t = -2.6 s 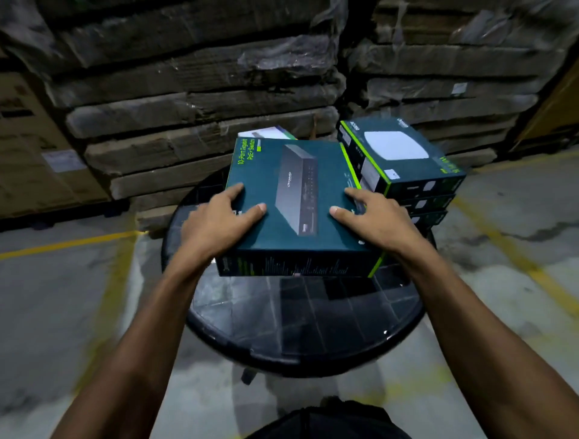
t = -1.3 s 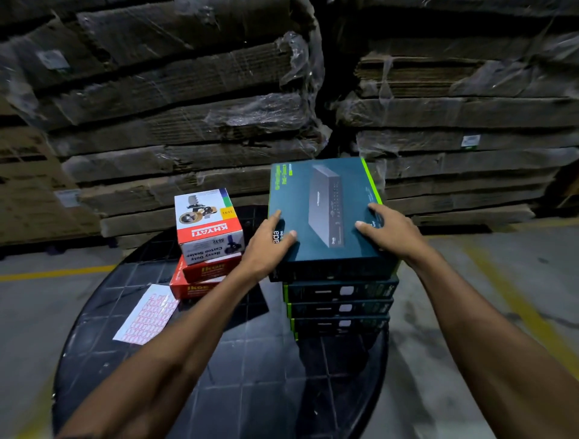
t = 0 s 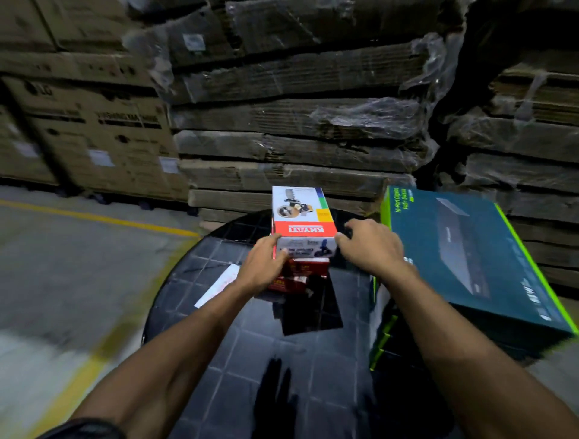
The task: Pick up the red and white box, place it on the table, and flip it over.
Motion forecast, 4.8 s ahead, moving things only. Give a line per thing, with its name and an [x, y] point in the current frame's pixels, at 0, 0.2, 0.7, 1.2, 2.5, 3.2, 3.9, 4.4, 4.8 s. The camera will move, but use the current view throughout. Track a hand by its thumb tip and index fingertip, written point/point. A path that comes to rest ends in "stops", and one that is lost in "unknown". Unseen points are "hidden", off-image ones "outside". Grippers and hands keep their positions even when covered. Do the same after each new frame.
red and white Khyati carton sealer box: [303, 220] [300, 219] [305, 227] [264, 284] [223, 329] [214, 355] [205, 349] [200, 382] [211, 344]
left hand: [289, 249]/[284, 236] [272, 231]/[265, 221] [278, 228]/[278, 223] [211, 297]/[211, 285] [138, 377]/[141, 313] [147, 305]/[176, 320] [133, 303]/[174, 322] [138, 315]/[179, 317] [149, 354]/[172, 304]
right hand: [338, 232]/[347, 233] [309, 220]/[319, 211] [303, 223]/[317, 231] [269, 301]/[281, 297] [201, 373]/[218, 342] [229, 341]/[224, 337] [229, 324]/[215, 344] [240, 326]/[225, 371] [255, 313]/[236, 328]

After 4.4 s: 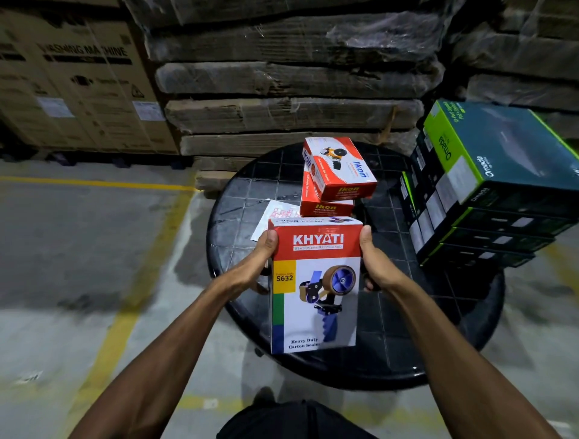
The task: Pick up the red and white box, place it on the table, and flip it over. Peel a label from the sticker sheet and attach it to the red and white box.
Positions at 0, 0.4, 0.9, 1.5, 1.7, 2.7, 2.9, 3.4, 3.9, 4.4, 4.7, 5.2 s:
red and white Khyati carton sealer box: [316, 283] [318, 253] [326, 245] [319, 262] [324, 287] stops
white sticker sheet with red labels: [274, 217] [274, 217] [274, 217] [274, 217] [274, 217] [277, 217] [272, 219] [254, 237] [253, 251] stops
left hand: [275, 226]/[286, 233] [298, 256]/[279, 222] [306, 282]/[299, 234] [303, 300]/[305, 293] [300, 334]/[302, 322] [271, 247]/[274, 231] [265, 249]/[270, 237] [248, 257]/[249, 251] [246, 250]/[246, 232] [239, 256]/[236, 240] [240, 252]/[237, 236] [239, 252]/[237, 236]
right hand: [364, 226]/[349, 266] [374, 214]/[343, 234] [348, 250]/[350, 238] [354, 317]/[349, 278] [344, 338]/[345, 303] [279, 245]/[286, 231] [300, 248]/[304, 245] [265, 247]/[273, 236] [260, 246]/[267, 241] [244, 246]/[244, 237] [244, 245]/[243, 239] [246, 244]/[243, 244]

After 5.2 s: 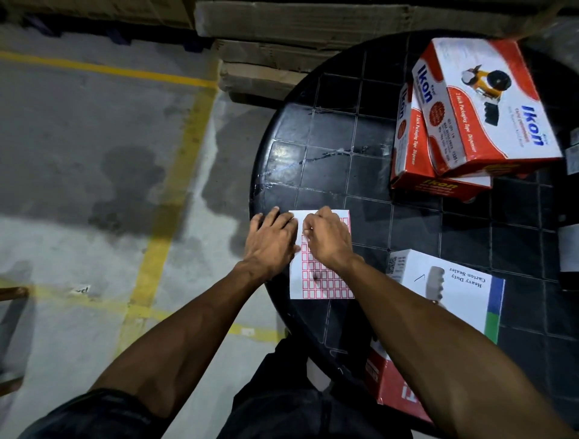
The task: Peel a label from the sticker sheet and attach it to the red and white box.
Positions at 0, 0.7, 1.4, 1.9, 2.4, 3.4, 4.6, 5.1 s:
red and white Khyati carton sealer box: [436, 330] [436, 330] [444, 344] [446, 320] stops
white sticker sheet with red labels: [321, 254] [324, 261] [336, 283] stops
small red-bordered label: [307, 232] [404, 281] hidden hidden hidden [440, 397] stops
left hand: [299, 243]/[295, 214] [308, 255]/[301, 241] [415, 422]/[403, 358] [414, 382]/[413, 338] [419, 387]/[419, 373] [424, 394]/[421, 375] [424, 388]/[419, 377] [421, 385]/[418, 381]
right hand: [310, 231]/[306, 234] [406, 284]/[398, 276] outside/[467, 381] [465, 404]/[483, 353] [458, 409]/[459, 404] [451, 406]/[443, 397] [451, 405]/[440, 388] [453, 406]/[440, 389]

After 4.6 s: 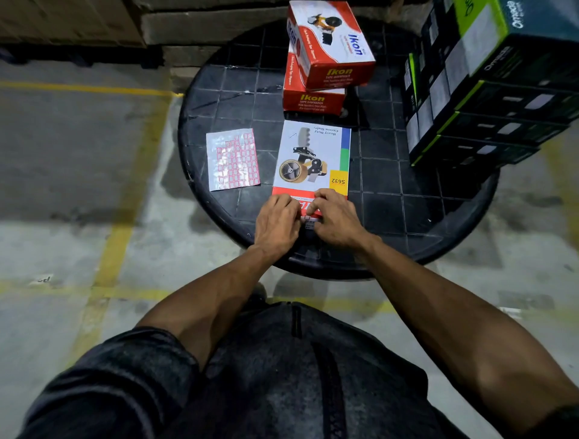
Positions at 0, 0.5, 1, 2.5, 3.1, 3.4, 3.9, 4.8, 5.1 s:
left hand: [298, 217]/[294, 210] [296, 217]/[293, 213] [284, 223]/[295, 211] [288, 226]/[292, 214] [288, 225]/[293, 215] [287, 227]/[293, 215] [289, 225]/[293, 214] [306, 219]/[296, 221] [303, 219]/[295, 221]
right hand: [315, 222]/[307, 213] [315, 222]/[307, 213] [307, 210]/[306, 209] [306, 213]/[310, 209] [306, 215]/[309, 212] [309, 214]/[310, 207] [304, 209]/[310, 203] [329, 236]/[326, 217] [332, 242]/[327, 217]

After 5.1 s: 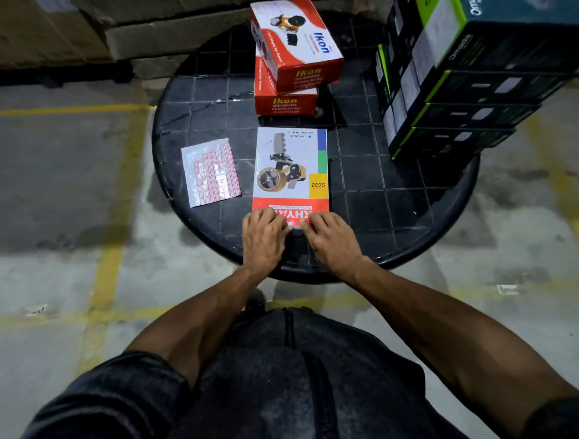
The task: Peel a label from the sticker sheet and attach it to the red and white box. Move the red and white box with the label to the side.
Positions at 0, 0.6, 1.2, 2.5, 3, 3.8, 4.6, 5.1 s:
red and white Ikon tape dispenser box: [296, 43] [296, 43] [296, 43] [296, 43] [296, 43] [290, 35] [211, 47] [211, 52]
red and white Ikon tape dispenser box: [284, 96] [284, 96] [284, 96] [284, 96] [284, 96] [286, 100] [228, 111] [228, 109]
left hand: [286, 227]/[278, 230] [280, 234]/[279, 230] [279, 247]/[287, 222] [277, 245]/[276, 221] [264, 180]/[253, 177] [267, 28]/[260, 50] [201, 65]/[196, 73] [247, 158]/[230, 138]
right hand: [318, 246]/[311, 223] [319, 252]/[311, 224] [321, 254]/[313, 224] [322, 255]/[312, 223] [302, 203]/[307, 193] [317, 55]/[327, 63] [234, 65]/[249, 71] [297, 144]/[310, 134]

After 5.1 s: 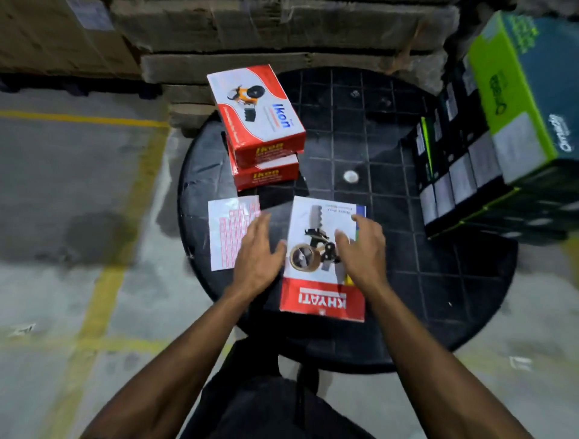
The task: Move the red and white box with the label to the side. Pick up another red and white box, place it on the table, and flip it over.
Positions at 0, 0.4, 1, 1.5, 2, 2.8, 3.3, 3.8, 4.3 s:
red and white Khyati carton sealer box: [325, 258] [326, 261] [368, 192] [389, 159] [397, 163] stops
red and white Ikon tape dispenser box: [256, 112] [256, 112] [256, 112] [256, 112] [256, 112] [256, 114] [260, 116] [301, 180] [327, 253]
left hand: [284, 238]/[267, 212] [319, 339]/[296, 275] [341, 235]/[338, 197] [359, 195]/[369, 167] [342, 225]/[344, 204] [224, 141]/[204, 129] [251, 131]/[225, 110] [288, 214]/[265, 180] [315, 304]/[301, 266]
right hand: [340, 230]/[352, 217] [328, 338]/[353, 284] [379, 241]/[398, 217] [403, 199]/[417, 182] [393, 245]/[404, 228] [284, 143]/[300, 126] [270, 125]/[285, 119] [315, 215]/[339, 194] [348, 314]/[359, 279]

